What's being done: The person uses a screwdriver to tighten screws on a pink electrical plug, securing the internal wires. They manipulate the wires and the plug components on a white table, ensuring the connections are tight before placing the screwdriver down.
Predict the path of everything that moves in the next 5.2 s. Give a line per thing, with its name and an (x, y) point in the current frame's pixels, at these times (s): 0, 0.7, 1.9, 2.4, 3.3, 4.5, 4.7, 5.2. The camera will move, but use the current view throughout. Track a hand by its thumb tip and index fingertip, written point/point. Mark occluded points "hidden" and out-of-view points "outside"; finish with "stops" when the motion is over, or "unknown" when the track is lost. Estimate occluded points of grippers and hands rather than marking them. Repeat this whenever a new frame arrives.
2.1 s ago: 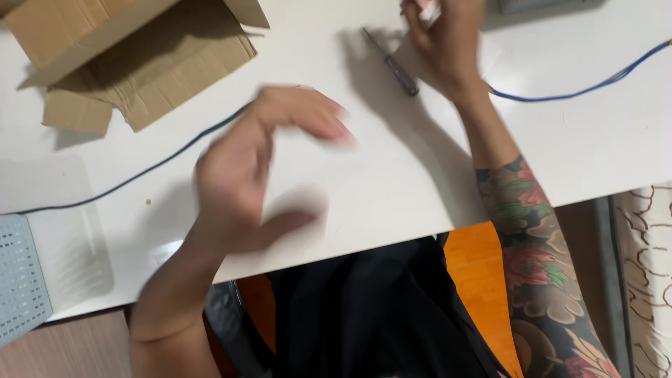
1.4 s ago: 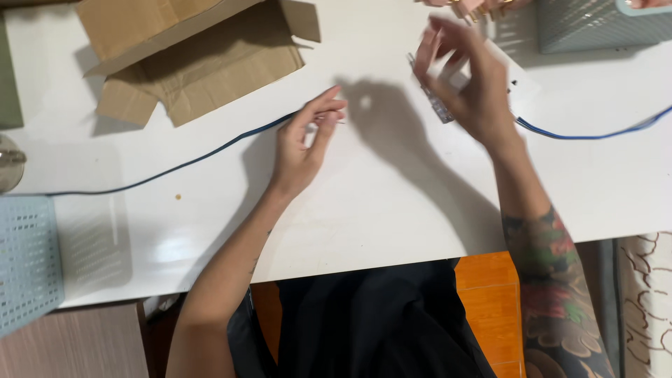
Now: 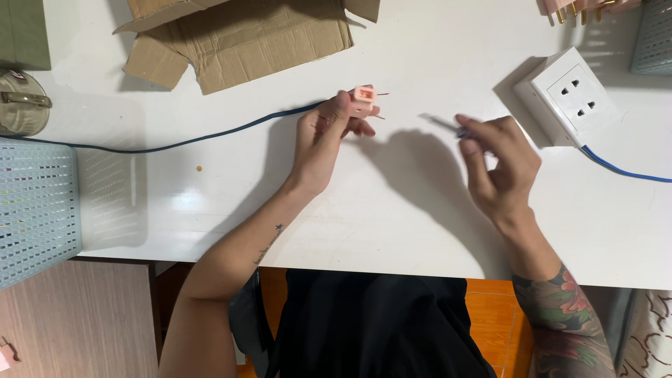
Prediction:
pink plug body with brass prongs: (363, 101) (373, 109) (384, 112) (386, 112) stops
clear-handled screwdriver: (462, 132) (428, 147) (431, 146) (430, 145) (428, 145) (432, 143) stops
left hand: (344, 98)/(366, 95) (366, 113)/(357, 120) (370, 109)/(384, 104) (379, 119)/(381, 108) (388, 127)/(384, 114) (371, 106)/(391, 111) (374, 108)/(393, 106) (385, 118)/(390, 98)
right hand: (464, 137)/(460, 120) (431, 150)/(433, 143) (433, 146)/(433, 139) (430, 146)/(427, 145) (425, 154)/(433, 141) (433, 147)/(432, 136) stops

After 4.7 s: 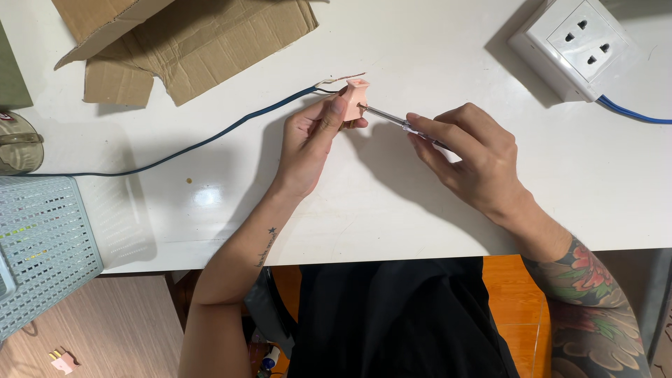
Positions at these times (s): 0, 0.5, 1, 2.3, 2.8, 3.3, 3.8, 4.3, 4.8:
pink plug body with brass prongs: (355, 101) (359, 98) (361, 99) (387, 132) (364, 110) (332, 84) (293, 69) (312, 106) (377, 131)
clear-handled screwdriver: (413, 128) (415, 126) (411, 123) (419, 121) (446, 86) (398, 116) (388, 83) (387, 60) (462, 68)
small metal screw: hidden hidden hidden hidden hidden (331, 104) (331, 104) (343, 85) (360, 52)
small metal nut: hidden hidden hidden (359, 97) (359, 97) (359, 97) (359, 97) (356, 76) (353, 63)
left hand: (339, 101)/(362, 92) (353, 109)/(359, 83) (357, 113)/(359, 84) (378, 128)/(369, 153) (368, 123)/(357, 86) (324, 94)/(334, 72) (283, 79)/(291, 50) (304, 115)/(310, 89) (382, 144)/(372, 107)
right hand: (417, 132)/(410, 118) (415, 134)/(413, 118) (416, 129)/(401, 112) (388, 156)/(395, 107) (441, 101)/(446, 78) (402, 118)/(397, 106) (393, 80)/(383, 73) (390, 52)/(382, 51) (471, 75)/(463, 69)

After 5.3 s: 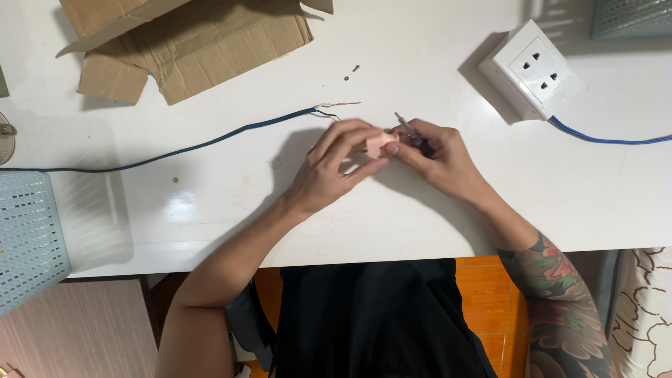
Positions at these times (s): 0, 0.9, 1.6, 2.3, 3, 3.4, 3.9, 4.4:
pink plug body with brass prongs: (379, 145) (403, 121) (406, 120) (393, 139) (391, 140) (389, 142) (393, 146) (376, 119)
clear-handled screwdriver: (415, 138) (429, 116) (443, 105) (431, 121) (415, 134) (420, 136) (421, 129) (436, 112)
left hand: (385, 159)/(380, 129) (389, 172)/(382, 128) (393, 154)/(374, 100) (393, 136)/(378, 128) (392, 146)/(385, 130) (394, 157)/(390, 134) (395, 162)/(393, 127) (374, 132)/(372, 94)
right hand: (388, 146)/(391, 143) (419, 119)/(427, 111) (432, 105)/(432, 108) (397, 130)/(410, 110) (387, 153)/(410, 124) (384, 152)/(390, 130) (396, 145)/(394, 135) (417, 119)/(404, 102)

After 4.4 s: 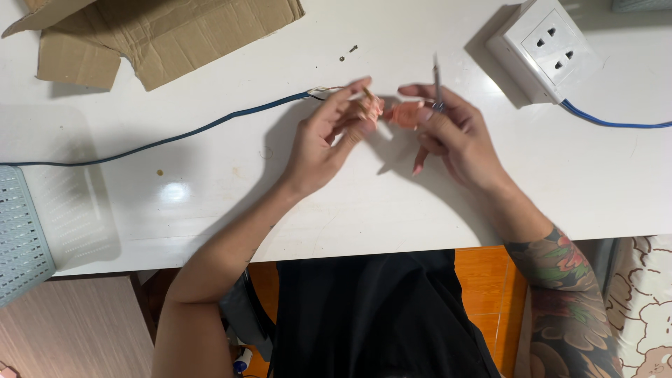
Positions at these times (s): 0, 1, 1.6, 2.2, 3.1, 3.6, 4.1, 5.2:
pink plug body with brass prongs: (372, 109) (340, 107) (370, 133) stops
clear-handled screwdriver: (438, 101) (454, 69) (430, 81) (430, 118) (418, 132) (403, 135) stops
pink plug cover: (406, 114) (426, 53) stops
left hand: (370, 123)/(367, 81) (357, 117)/(340, 68) (376, 140)/(374, 120) (379, 137)/(367, 128) stops
right hand: (416, 109)/(403, 89) (455, 84)/(452, 37) (443, 95)/(448, 70) (457, 124)/(458, 72) (427, 145)/(433, 98) (397, 149)/(418, 118) (399, 136)/(411, 119) (400, 138)/(424, 117)

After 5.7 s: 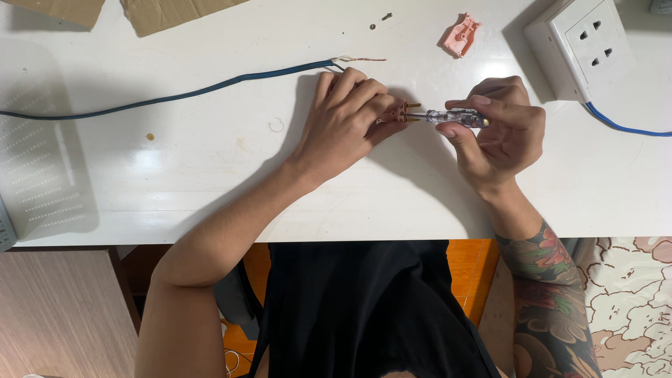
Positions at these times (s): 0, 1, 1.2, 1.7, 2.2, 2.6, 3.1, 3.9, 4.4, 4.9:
pink plug body with brass prongs: (395, 113) (397, 113) (397, 113) (398, 106) (400, 93) (409, 88) (422, 89) (411, 137) (411, 137) (400, 123)
clear-handled screwdriver: (443, 117) (436, 125) (434, 125) (438, 121) (442, 107) (455, 104) (492, 92) (567, 67) (560, 65) (496, 86)
left hand: (411, 121)/(390, 106) (411, 121)/(394, 104) (413, 124)/(393, 105) (408, 117)/(396, 103) (405, 108)/(402, 87) (417, 103)/(407, 81) (421, 104)/(423, 75) (444, 58)/(439, 41) (426, 53)/(443, 20) (412, 139)/(403, 106)
right hand: (442, 123)/(483, 105) (434, 137)/(464, 118) (430, 133)/(454, 117) (443, 146)/(444, 116) (451, 133)/(441, 122) (470, 136)/(473, 113) (504, 102)/(532, 60) (615, 65)/(643, 33) (617, 63)/(646, 30) (537, 75)/(539, 51)

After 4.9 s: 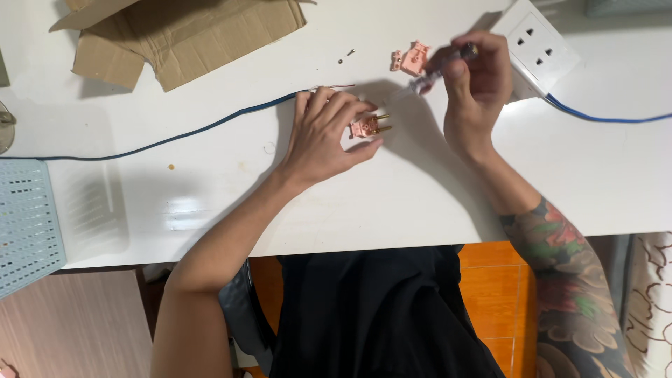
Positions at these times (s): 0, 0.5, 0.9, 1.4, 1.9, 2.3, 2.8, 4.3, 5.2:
clear-handled screwdriver: (428, 78) (412, 98) (406, 102) (386, 109) (383, 103) (406, 103) (394, 115) (389, 118) (440, 37)
left hand: (380, 140)/(367, 113) (367, 127)/(360, 116) (368, 127)/(356, 119) (376, 129)/(349, 121) (374, 128)/(358, 119) (375, 139)/(353, 115) (375, 125)/(351, 112) (376, 127)/(353, 111) (321, 87)/(316, 77)
right hand: (454, 61)/(458, 44) (426, 96)/(446, 76) (412, 104)/(438, 84) (384, 112)/(409, 91) (402, 107)/(393, 75) (416, 105)/(438, 78) (399, 121)/(415, 99) (400, 127)/(397, 109) (457, 56)/(449, 29)

